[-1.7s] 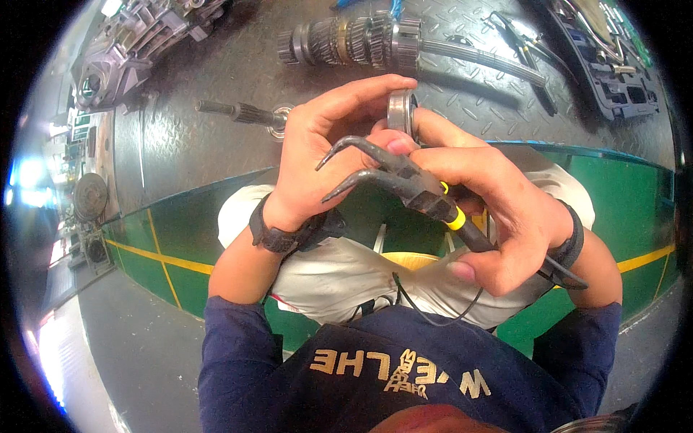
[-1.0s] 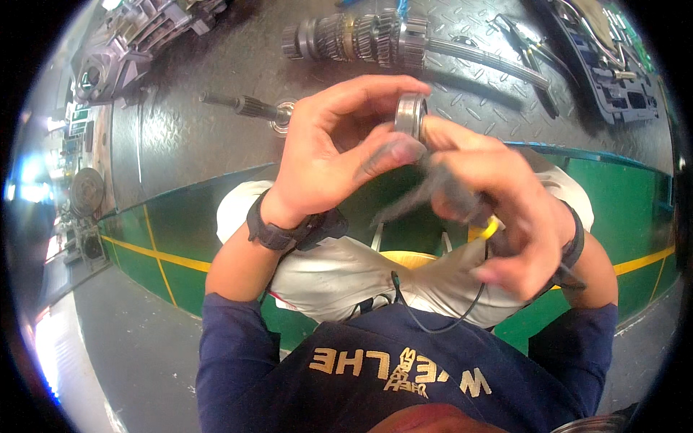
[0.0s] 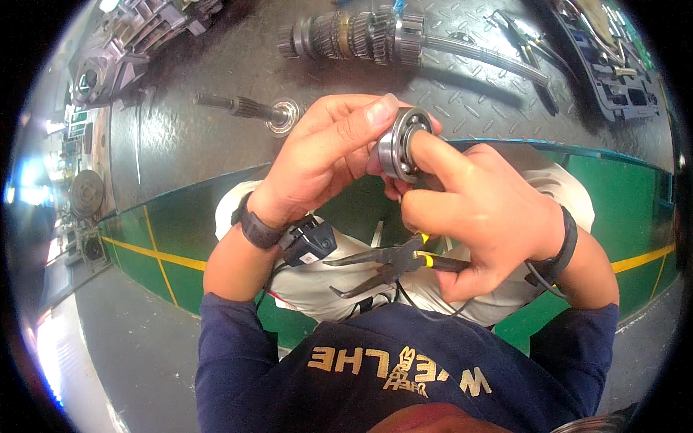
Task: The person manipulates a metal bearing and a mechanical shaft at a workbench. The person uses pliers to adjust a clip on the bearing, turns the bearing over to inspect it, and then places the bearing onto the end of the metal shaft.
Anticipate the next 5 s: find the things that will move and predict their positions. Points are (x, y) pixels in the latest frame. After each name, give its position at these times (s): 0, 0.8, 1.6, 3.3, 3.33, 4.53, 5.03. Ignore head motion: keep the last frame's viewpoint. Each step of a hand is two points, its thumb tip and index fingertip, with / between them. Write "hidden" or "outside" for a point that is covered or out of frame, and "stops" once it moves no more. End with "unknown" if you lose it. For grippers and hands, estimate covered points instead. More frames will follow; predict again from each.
steel ball bearing: (405, 144) (406, 145) (409, 136) (366, 97) (365, 98) (315, 48) (323, 60)
black and yellow bent-nose circlip pliers: (414, 255) (406, 250) (409, 245) (465, 75) (462, 75) (471, 90) (482, 98)
left hand: (384, 101)/(423, 122) (381, 94)/(423, 134) (391, 107)/(431, 112) (368, 135)/(352, 41) (368, 135)/(351, 42) (233, 63)/(346, 20) (237, 72)/(349, 24)
right hand: (446, 268)/(435, 224) (435, 258)/(431, 213) (438, 262)/(431, 211) (560, 75)/(414, 78) (552, 86)/(411, 80) (477, 169)/(430, 98) (488, 175)/(432, 95)

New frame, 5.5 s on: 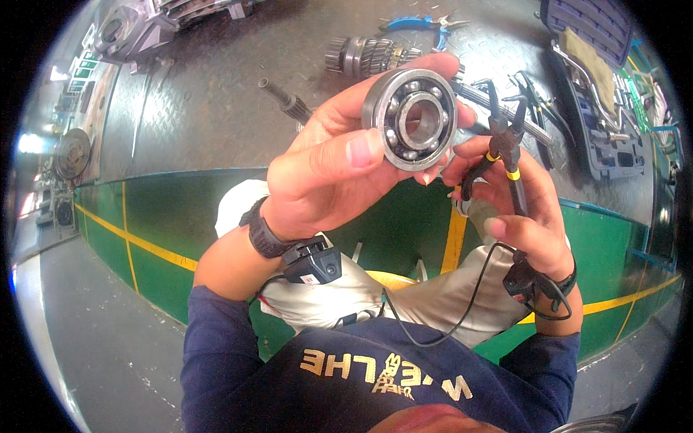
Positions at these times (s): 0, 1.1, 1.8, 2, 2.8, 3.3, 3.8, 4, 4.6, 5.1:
steel ball bearing: (412, 119) (416, 125) (418, 127) (418, 127) (424, 135) (425, 138) (426, 138) (422, 142) (415, 124) (429, 131)
left hand: (369, 139)/(435, 60) (357, 139)/(441, 66) (352, 108)/(444, 79) (352, 105)/(443, 79) (366, 124)/(446, 79) (374, 144)/(446, 82) (402, 171)/(449, 82) (418, 183)/(439, 93) (408, 157)/(423, 73) (407, 169)/(419, 76)
right hand: (494, 229)/(462, 143) (494, 225)/(464, 144) (495, 222)/(467, 142) (495, 222)/(468, 142) (495, 222)/(469, 143) (493, 220)/(468, 141) (495, 216)/(471, 137) (491, 207)/(472, 136) (492, 202)/(487, 136) (493, 203)/(494, 141)

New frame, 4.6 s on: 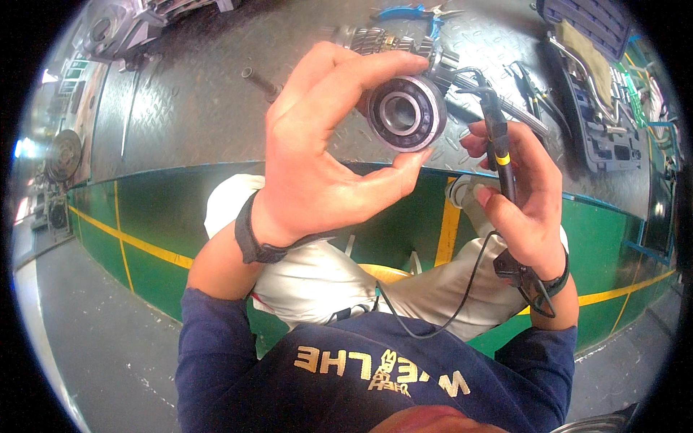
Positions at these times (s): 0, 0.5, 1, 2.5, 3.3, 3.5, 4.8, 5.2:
steel ball bearing: (406, 113) (421, 119) (415, 105) (412, 116) (411, 109) (419, 115) (401, 127) (401, 128)
black and yellow bent-nose circlip pliers: (500, 152) (504, 160) (513, 151) (508, 171) (507, 151) (508, 152) (463, 146) (466, 143)
left hand: (399, 147)/(415, 59) (398, 159)/(410, 61) (422, 159)/(413, 27) (408, 160)/(420, 58) (426, 158)/(414, 48) (424, 160)/(421, 53) (395, 143)/(393, 108) (395, 153)/(394, 115)
right hand: (487, 194)/(482, 126) (489, 194)/(490, 130) (494, 183)/(483, 138) (492, 202)/(490, 146) (497, 185)/(496, 136) (497, 186)/(498, 136) (476, 176)/(478, 137) (479, 177)/(475, 134)

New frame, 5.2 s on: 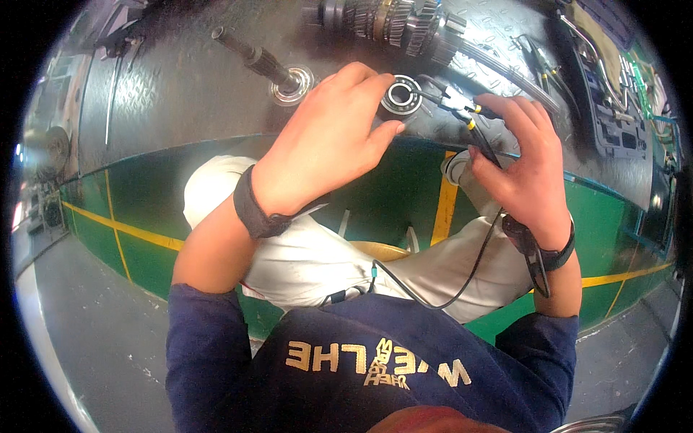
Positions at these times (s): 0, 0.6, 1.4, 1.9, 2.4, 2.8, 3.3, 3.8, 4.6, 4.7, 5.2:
steel ball bearing: (401, 95) (398, 94) (387, 82) stops
black and yellow bent-nose circlip pliers: (472, 115) (457, 127) (425, 138) (419, 127) (422, 130) (426, 118) (429, 117) (417, 114) (376, 148) stops
short splined steel shaft with gear: (269, 67) (269, 67) (269, 67) (269, 67) (269, 67) (269, 67) (322, 65) (442, 34) (444, 81) (444, 80) (437, 87)
left hand: (393, 123)/(392, 81) (390, 122)/(391, 80) (403, 158)/(391, 137) (424, 173)/(440, 182) (412, 141)/(445, 154) (415, 128)/(453, 138) (426, 124)/(460, 129) (411, 120)/(449, 133) (362, 154)/(402, 173) (362, 153)/(402, 172) (357, 150)/(408, 171)
right hand: (486, 152)/(483, 105) (473, 166)/(469, 117) (428, 171)/(445, 152) (414, 145)/(437, 123) (440, 135)/(434, 97) (434, 103)/(428, 54) (358, 56)/(374, 44) (467, 43)/(474, 80) (461, 100)/(468, 133) (461, 99)/(467, 131) (449, 102)/(456, 134)

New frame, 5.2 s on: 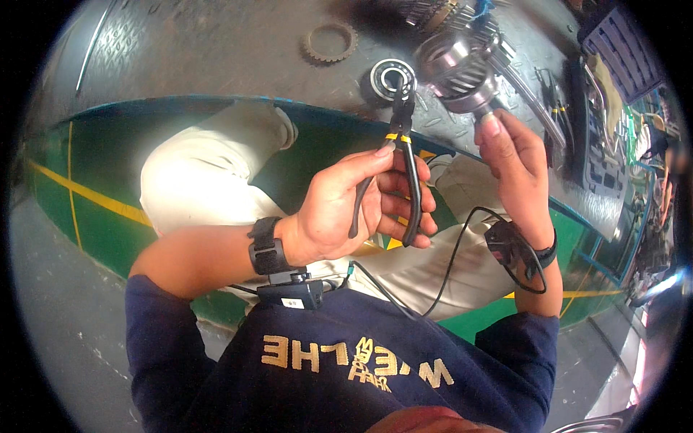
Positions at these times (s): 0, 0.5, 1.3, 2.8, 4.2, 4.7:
steel ball bearing: (392, 79) (392, 79) (392, 79) (392, 79) (392, 79) (412, 97)
black and yellow bent-nose circlip pliers: (397, 139) (401, 140) (402, 146) (410, 141) (431, 153) (444, 150)
short splined steel shaft with gear: (476, 100) (483, 96) (458, 99) (538, 145) (547, 117) (547, 117)
left hand: (379, 140)/(423, 172) (388, 142)/(429, 174) (391, 146)/(425, 179) (397, 147)/(421, 180) (391, 122)/(407, 73) (400, 118)/(407, 73)
right hand: (484, 117)/(476, 146) (494, 117)/(482, 140) (474, 123)/(485, 138) (555, 157)/(569, 144) (412, 211)/(449, 155) (433, 204)/(457, 162)

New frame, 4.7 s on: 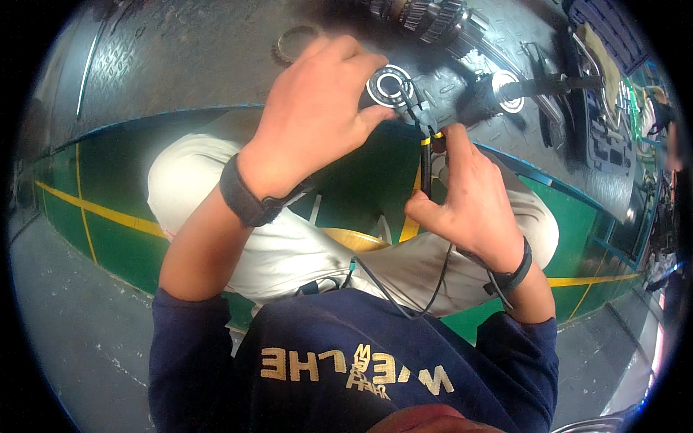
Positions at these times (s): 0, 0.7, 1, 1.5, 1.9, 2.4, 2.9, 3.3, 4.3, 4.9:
steel ball bearing: (390, 86) (392, 83) (397, 85) (397, 89) (394, 90) (396, 91) (392, 90) (391, 91) (397, 91) (410, 97)
black and yellow bent-nose circlip pliers: (431, 136) (448, 131) (446, 133) (457, 133) (455, 134) (455, 134) (462, 124) (468, 111) (451, 92) (446, 89)
left hand: (381, 108)/(382, 62) (366, 91)/(391, 56) (382, 105)/(388, 64) (380, 106)/(404, 70) (377, 103)/(405, 67) (374, 100)/(404, 69) (378, 101)/(415, 61) (378, 102)/(416, 51) (381, 104)/(415, 55) (387, 107)/(420, 64)
right hand: (426, 192)/(446, 147) (453, 185)/(468, 140) (447, 193)/(466, 150) (470, 185)/(476, 138) (465, 181)/(473, 135) (456, 179)/(472, 140) (461, 163)/(462, 127) (476, 126)/(474, 135) (460, 90)/(479, 122) (485, 120)/(448, 113)

